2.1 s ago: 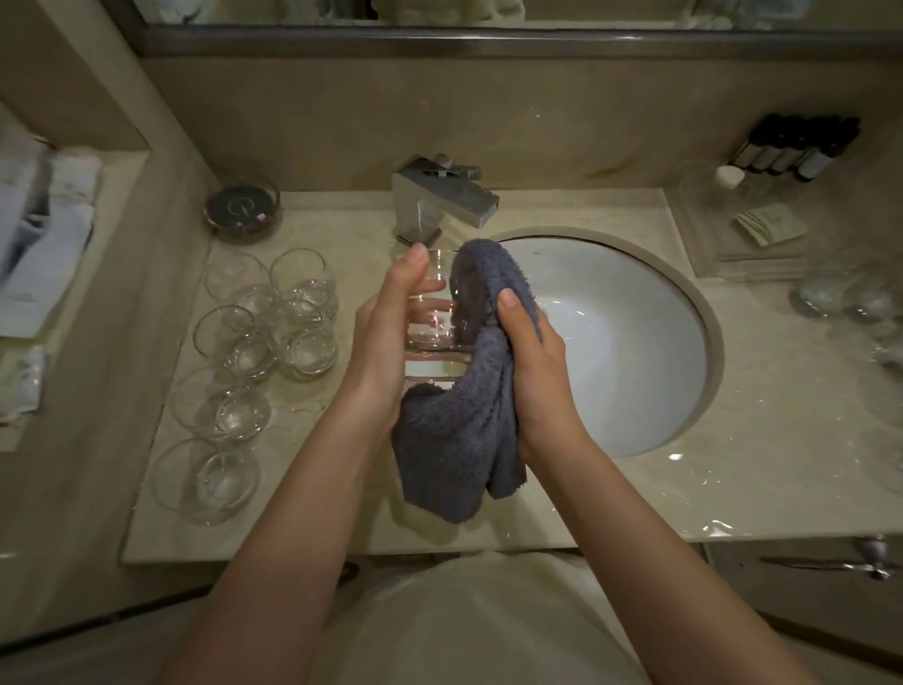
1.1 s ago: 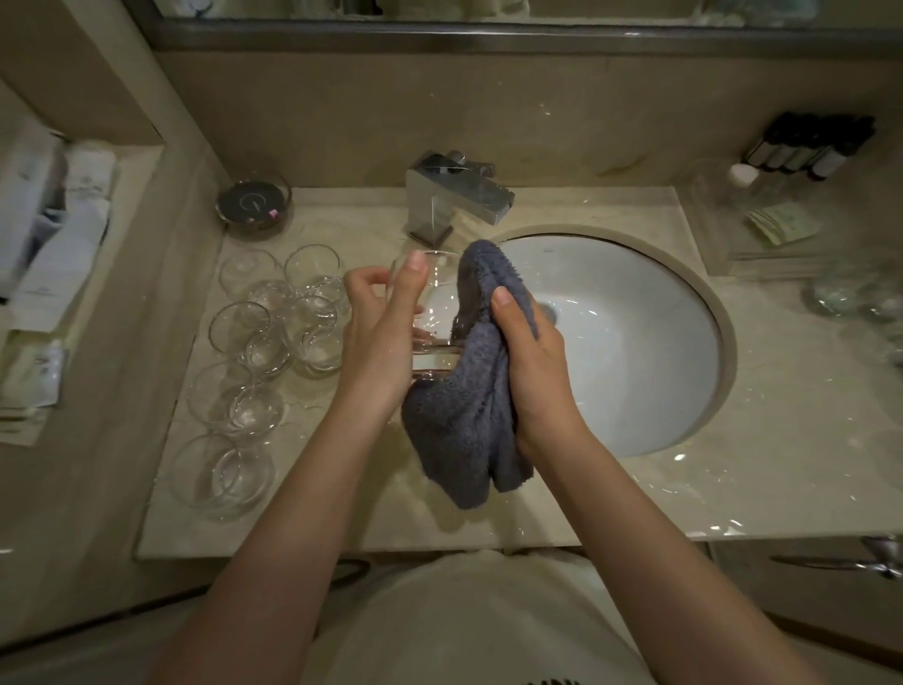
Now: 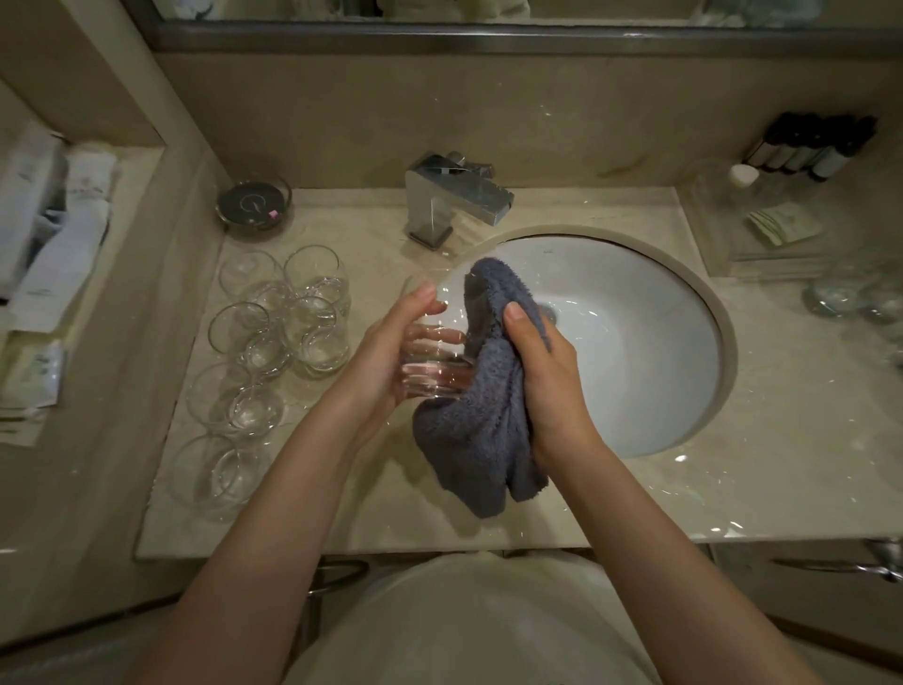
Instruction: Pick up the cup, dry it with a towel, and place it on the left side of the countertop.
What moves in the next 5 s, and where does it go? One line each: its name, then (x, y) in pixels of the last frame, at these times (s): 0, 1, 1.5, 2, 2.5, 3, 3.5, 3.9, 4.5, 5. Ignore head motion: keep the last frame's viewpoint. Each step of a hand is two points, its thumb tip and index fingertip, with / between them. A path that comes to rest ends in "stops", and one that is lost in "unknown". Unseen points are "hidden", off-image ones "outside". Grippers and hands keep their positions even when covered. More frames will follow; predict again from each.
blue-gray towel: (483, 410) (537, 428) (534, 421) (531, 417) (527, 404) (516, 408) (524, 425) (503, 424) (523, 456) (534, 455)
clear glass cup: (440, 336) (451, 354) (443, 348) (446, 345) (437, 333) (427, 337) (423, 352) (418, 357) (405, 367) (412, 375)
left hand: (440, 286)/(456, 310) (438, 291)/(438, 311) (406, 271)/(417, 331) (414, 267)/(434, 313) (426, 263)/(417, 286) (409, 262)/(403, 287) (397, 300)/(407, 310) (387, 292)/(391, 311) (384, 326)/(397, 316) (399, 342)/(406, 325)
right hand: (503, 306)/(482, 299) (457, 391)/(441, 375) (454, 376)/(431, 362) (454, 372)/(429, 362) (440, 350)/(419, 353) (432, 358)/(407, 358) (436, 387)/(405, 375) (422, 390)/(398, 381) (454, 375)/(413, 406) (457, 393)/(416, 407)

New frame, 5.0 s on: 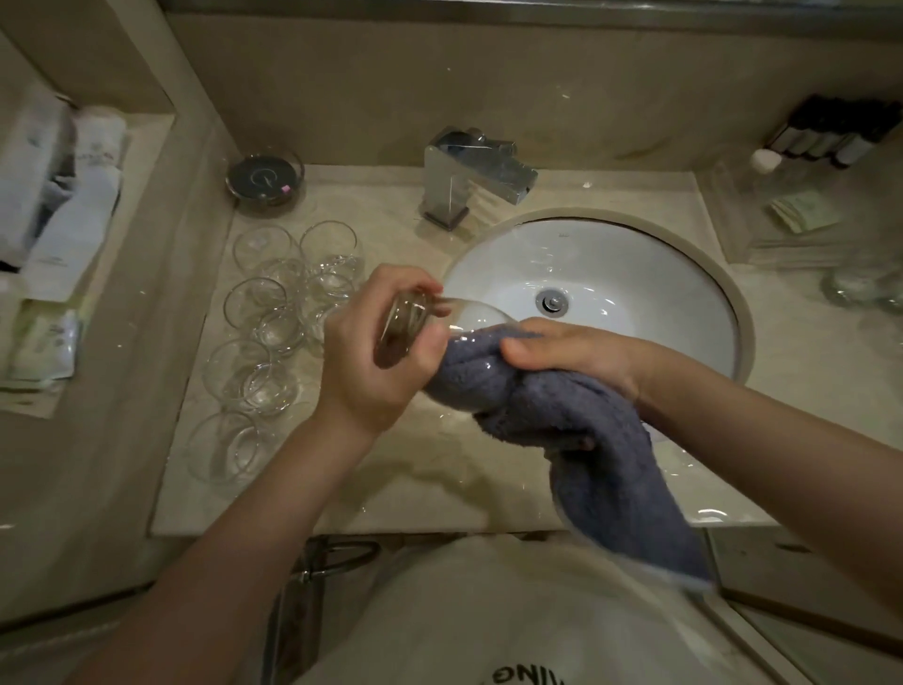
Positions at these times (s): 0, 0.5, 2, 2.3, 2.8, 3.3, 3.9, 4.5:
blue-gray towel: (581, 431) (570, 414) (561, 392) (564, 420) (561, 413) (548, 433) stops
clear glass cup: (451, 349) (445, 322) (439, 334) (417, 403) (323, 360) (310, 370) (318, 370) (320, 373)
left hand: (439, 315)/(443, 298) (424, 279)/(426, 266) (424, 268)/(453, 280) (471, 380)/(478, 386) (348, 374)/(333, 308) (343, 384)/(307, 318) (356, 385)/(305, 325) (356, 387)/(303, 328)
right hand: (504, 365)/(453, 382) (466, 362)/(439, 344) (495, 332)/(447, 363) (467, 387)/(452, 404) (494, 345)/(467, 354) (485, 365)/(455, 378) (482, 370)/(458, 382) (483, 373)/(460, 381)

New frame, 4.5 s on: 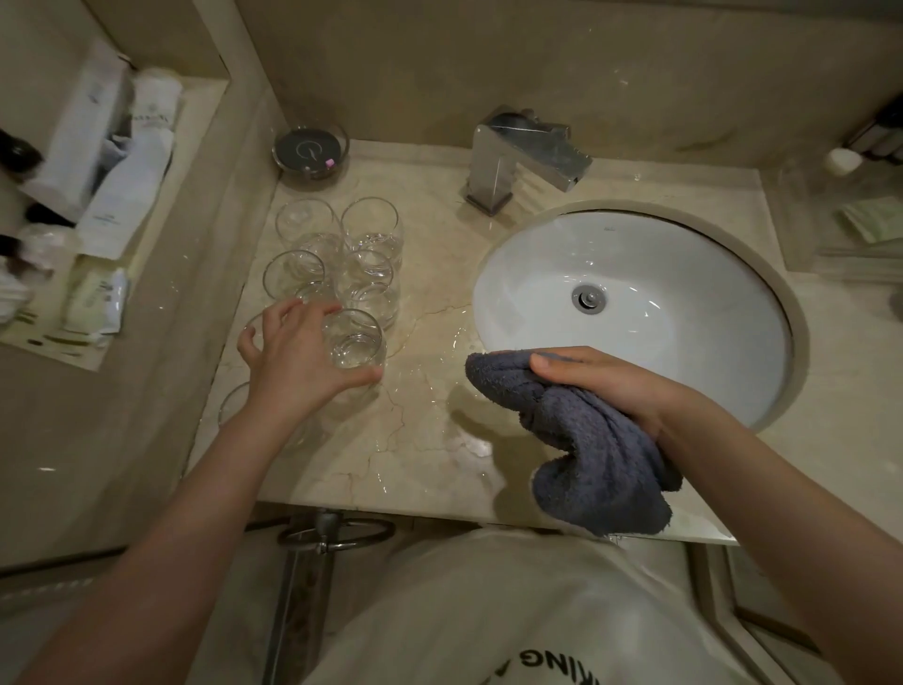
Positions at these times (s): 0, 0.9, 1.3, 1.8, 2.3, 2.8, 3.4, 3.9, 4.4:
blue-gray towel: (584, 438) outside outside outside outside outside outside outside outside
clear glass cup: hidden outside outside outside outside outside outside outside (837, 335)
left hand: (387, 367)/(338, 304) (821, 350)/(796, 311) outside outside outside outside outside outside outside/(808, 277)
right hand: (520, 364)/(493, 371) outside outside outside outside outside outside outside outside

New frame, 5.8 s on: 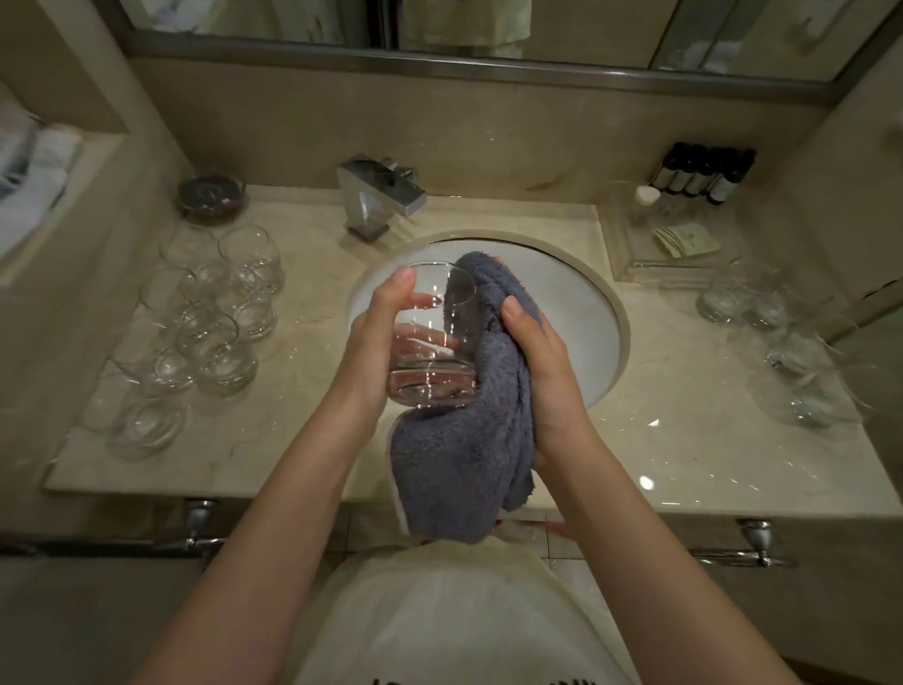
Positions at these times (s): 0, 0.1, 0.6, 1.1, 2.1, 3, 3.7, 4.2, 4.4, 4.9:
blue-gray towel: (473, 424) (472, 417) (450, 404) (447, 361) (454, 399) (440, 402) (387, 434) (367, 428) (352, 422) (377, 448)
clear glass cup: (435, 335) (430, 331) (409, 324) (402, 298) (384, 320) (339, 348) (292, 369) (261, 373) (267, 370) (270, 362)
left hand: (413, 263)/(443, 302) (405, 249)/(429, 299) (396, 249)/(421, 292) (411, 300)/(396, 243) (355, 246)/(372, 273) (330, 309)/(321, 321) (259, 313)/(284, 340) (233, 306)/(255, 349) (245, 313)/(243, 332) (253, 321)/(253, 318)
right hand: (498, 304)/(474, 288) (494, 305)/(478, 286) (464, 296)/(453, 284) (453, 279)/(468, 236) (384, 381)/(372, 311) (349, 376)/(343, 380) (308, 400)/(295, 387) (280, 409)/(274, 397) (267, 407)/(268, 401) (297, 380)/(282, 393)

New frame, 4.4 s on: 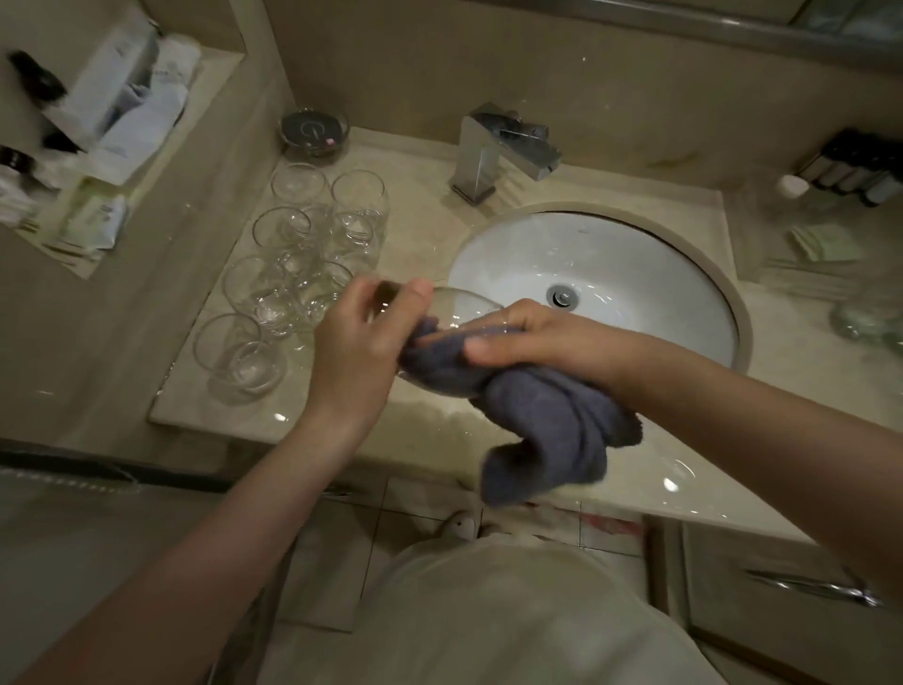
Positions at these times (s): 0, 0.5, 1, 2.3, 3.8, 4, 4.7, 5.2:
blue-gray towel: (536, 410) (555, 441) (557, 431) (515, 440) (490, 422) (489, 428) (485, 419) (488, 419)
clear glass cup: (444, 339) (451, 329) (443, 300) (418, 314) (313, 339) (319, 341) (320, 356) (309, 357)
left hand: (425, 271)/(412, 292) (447, 283)/(433, 279) (443, 253)/(431, 263) (400, 253)/(401, 263) (362, 368)/(296, 300) (355, 376)/(297, 311) (348, 390)/(297, 319) (338, 401)/(291, 316)
right hand: (454, 382)/(429, 371) (475, 354)/(440, 363) (456, 335)/(443, 341) (423, 332)/(402, 343) (442, 354)/(430, 335) (444, 363)/(428, 344) (436, 353)/(425, 340) (444, 351)/(435, 338)

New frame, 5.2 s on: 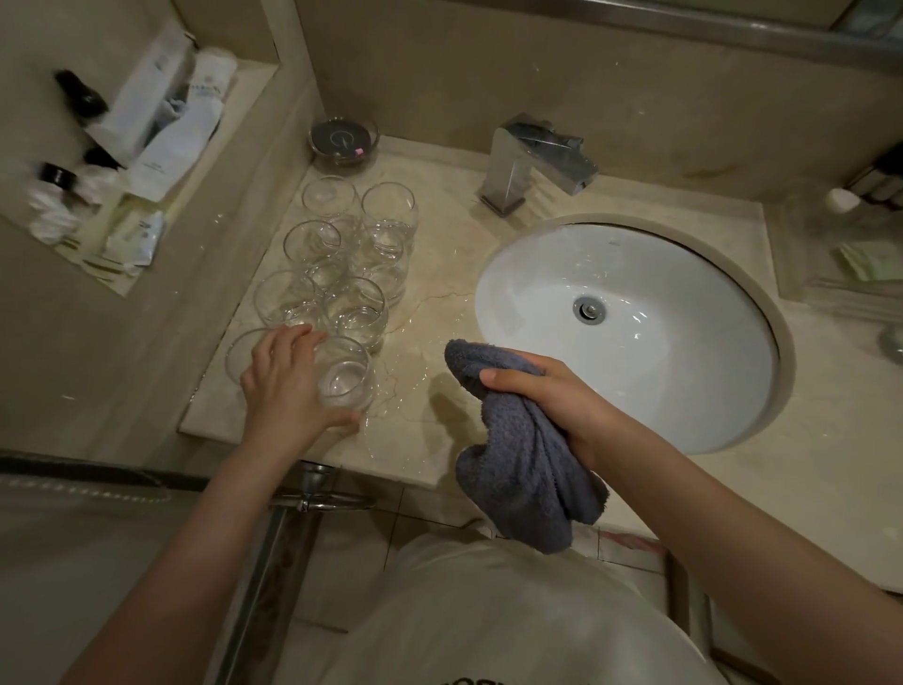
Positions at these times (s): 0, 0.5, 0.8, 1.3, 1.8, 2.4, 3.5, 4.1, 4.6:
blue-gray towel: (522, 449) (608, 451) (746, 480) outside outside outside (841, 432) (697, 403) (640, 424)
clear glass cup: hidden hidden outside outside outside outside (778, 341) (649, 313) (601, 334)
left hand: (366, 418)/(321, 331) (503, 315)/(476, 270) (688, 321)/(660, 278) outside outside outside (883, 283)/(783, 302) (752, 279)/(665, 251) (606, 263)/(592, 295)
right hand: (478, 376)/(469, 363) (589, 365)/(576, 353) (752, 393)/(736, 380) outside outside outside (889, 346)/(878, 303) (730, 311)/(727, 271) (678, 327)/(666, 299)

